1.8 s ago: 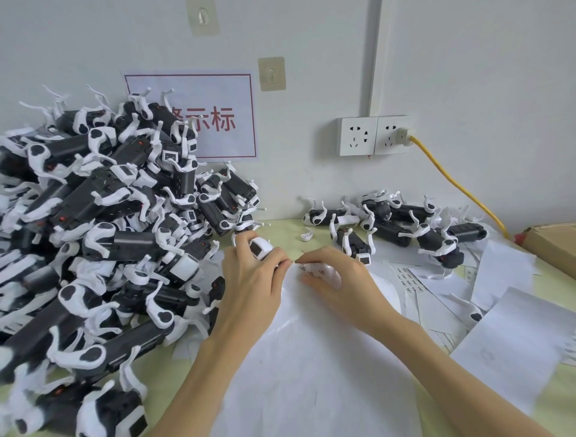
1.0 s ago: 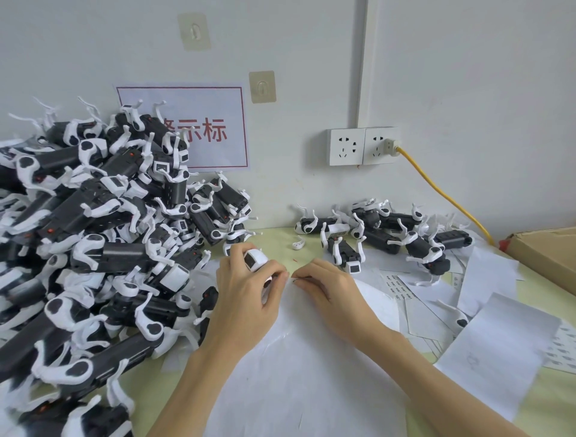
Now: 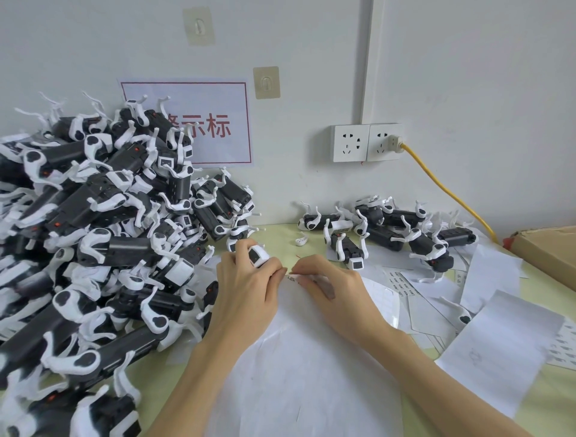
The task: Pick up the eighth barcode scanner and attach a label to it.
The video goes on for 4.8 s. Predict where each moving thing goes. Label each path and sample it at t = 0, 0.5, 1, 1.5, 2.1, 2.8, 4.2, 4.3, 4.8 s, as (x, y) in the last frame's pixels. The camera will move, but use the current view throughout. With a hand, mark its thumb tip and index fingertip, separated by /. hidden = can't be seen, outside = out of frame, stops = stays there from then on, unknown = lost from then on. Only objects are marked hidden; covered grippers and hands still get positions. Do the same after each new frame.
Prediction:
black and white legged scanner: (256, 264) (255, 264) (255, 264) (248, 257) (288, 241) (285, 256) (300, 257) stops
small printed label: (292, 278) (291, 277) (292, 279) (307, 252) (323, 235) (315, 244) stops
left hand: (276, 270)/(274, 278) (274, 269)/(274, 277) (272, 271)/(273, 278) (270, 259)/(273, 253) (301, 257)/(280, 231) (287, 249)/(294, 251) (302, 255)/(303, 255) (299, 257)/(302, 252) (305, 254)/(294, 245)
right hand: (305, 278)/(297, 271) (301, 280)/(294, 271) (297, 282)/(294, 275) (314, 257)/(312, 256) (328, 238)/(314, 238) (315, 253)/(314, 249) (317, 252)/(312, 240) (313, 252)/(313, 240) (318, 251)/(315, 242)

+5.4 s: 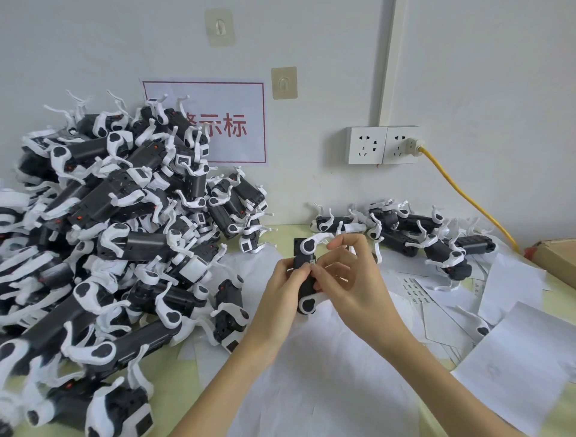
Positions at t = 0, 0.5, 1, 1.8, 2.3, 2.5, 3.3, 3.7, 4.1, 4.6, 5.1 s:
left hand: (309, 264)/(312, 268) (308, 269)/(311, 267) (310, 271)/(311, 268) (308, 262)/(308, 266) (285, 253)/(319, 268) (288, 246)/(315, 270) (300, 256)/(310, 272) (299, 255)/(309, 267) (286, 249)/(308, 262) (293, 255)/(302, 260) (301, 259)/(306, 261)

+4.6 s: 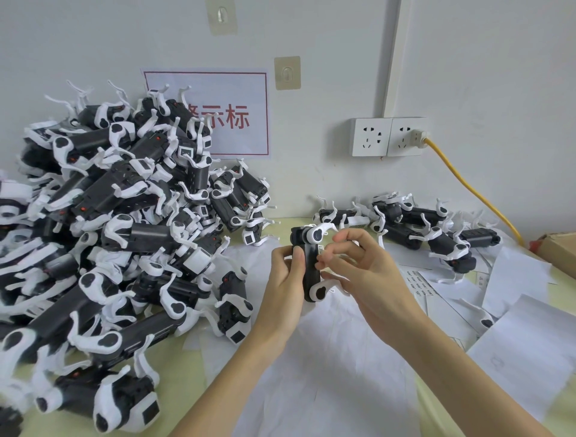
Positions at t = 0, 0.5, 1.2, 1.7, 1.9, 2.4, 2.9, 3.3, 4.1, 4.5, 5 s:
left hand: (297, 247)/(306, 252) (306, 251)/(310, 253) (307, 252)/(312, 256) (317, 257)/(307, 259) (316, 260)/(306, 263) (304, 252)/(319, 266) (308, 257)/(311, 261) (320, 260)/(312, 256) (305, 253)/(307, 257) (297, 250)/(320, 264) (313, 245)/(316, 269)
right hand: (324, 255)/(332, 242) (323, 255)/(330, 244) (324, 257)/(331, 245) (321, 265)/(327, 250) (320, 266)/(325, 253) (322, 258)/(329, 244) (323, 256)/(330, 244) (327, 263)/(332, 246) (326, 253)/(336, 247) (341, 254)/(333, 246) (324, 258)/(321, 250)

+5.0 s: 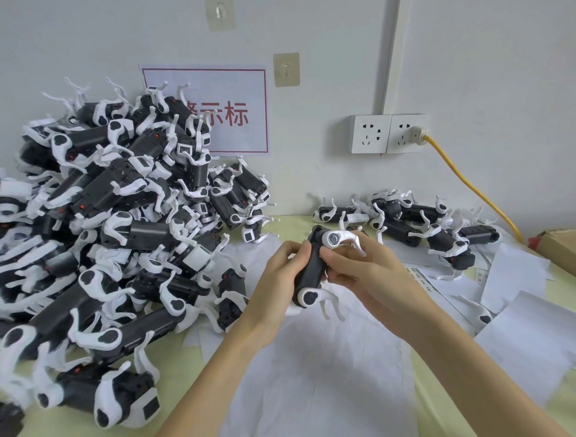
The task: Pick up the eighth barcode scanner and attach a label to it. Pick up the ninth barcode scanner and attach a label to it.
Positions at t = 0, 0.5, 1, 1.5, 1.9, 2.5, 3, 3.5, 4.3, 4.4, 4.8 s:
black and white legged scanner: (313, 268) (308, 269) (309, 273) (545, 178) outside hidden hidden hidden hidden hidden hidden
black and white legged scanner: (231, 297) (231, 297) (231, 297) (257, 284) (276, 274) (303, 260) (311, 252) (316, 242) (328, 255) (327, 258) (319, 253)
left hand: (312, 241)/(315, 265) (304, 243)/(306, 267) (314, 247)/(312, 267) (264, 285)/(248, 276) (243, 299)/(245, 274) (303, 259)/(302, 218) (324, 263)/(301, 222) (307, 258)/(293, 232) (314, 278)/(307, 228) (308, 273)/(311, 228) (309, 245)/(293, 229)
right hand: (323, 255)/(320, 247) (315, 261)/(320, 247) (314, 280)/(313, 230) (532, 189)/(494, 187) (521, 206)/(499, 201) (329, 280)/(313, 226) (326, 258)/(326, 216) (338, 253)/(333, 228) (359, 221)/(328, 248) (349, 231)/(331, 255) (349, 236)/(334, 244)

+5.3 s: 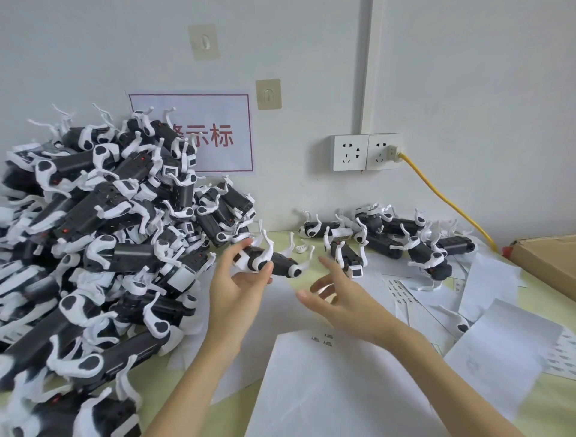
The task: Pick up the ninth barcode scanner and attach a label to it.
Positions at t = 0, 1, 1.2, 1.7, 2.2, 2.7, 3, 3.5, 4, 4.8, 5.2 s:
black and white legged scanner: (270, 262) (321, 269) (316, 273) (280, 266) (255, 289) (256, 258) (248, 260) (267, 273) (257, 278) stops
white label backing sheet: (347, 387) (347, 387) (347, 387) (347, 387) (347, 387) (347, 387) (292, 366) (295, 369) (289, 368) stops
left hand: (268, 263)/(254, 241) (308, 294)/(306, 237) (294, 258)/(304, 236) (271, 249)/(262, 243) (187, 246)/(233, 266) (260, 254)/(258, 247) (264, 267)/(265, 261) (297, 297)/(289, 294) (282, 294)/(273, 303) stops
right hand: (295, 292)/(311, 256) (343, 247)/(321, 262) (337, 263)/(316, 267) (297, 284)/(296, 251) (278, 314)/(280, 259) (315, 289)/(311, 273) (310, 305)/(303, 291) (309, 295)/(303, 294) (308, 294)/(299, 288) (308, 295)/(300, 292) (307, 297)/(300, 296)

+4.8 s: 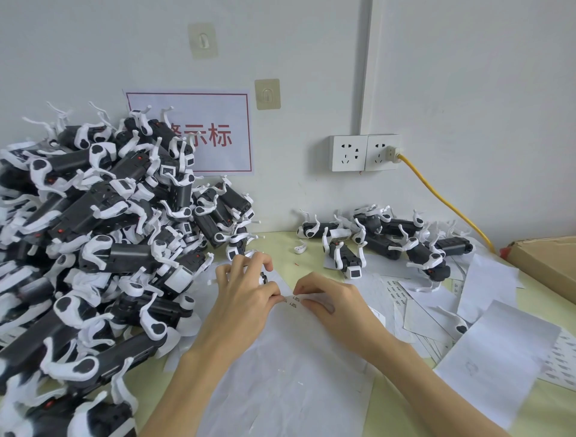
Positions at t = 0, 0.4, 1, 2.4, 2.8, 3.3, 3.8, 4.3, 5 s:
black and white legged scanner: (257, 278) (257, 279) (236, 248) (294, 283) (295, 286) stops
small printed label: (292, 298) (293, 299) (312, 264) (302, 270) (301, 274) stops
left hand: (280, 299)/(272, 308) (281, 299)/(272, 306) (243, 251)/(225, 223) (297, 286)/(288, 242) (297, 280)/(293, 246) (300, 280)/(295, 248) (292, 290)/(299, 250) (296, 292)/(305, 254) (284, 284)/(298, 248)
right hand: (306, 296)/(298, 293) (306, 298)/(299, 298) (316, 270)/(311, 263) (307, 270)/(313, 260) (304, 275)/(313, 264) (303, 276)/(308, 275) (304, 283)/(308, 284) (307, 287)/(305, 290) (312, 278)/(307, 280)

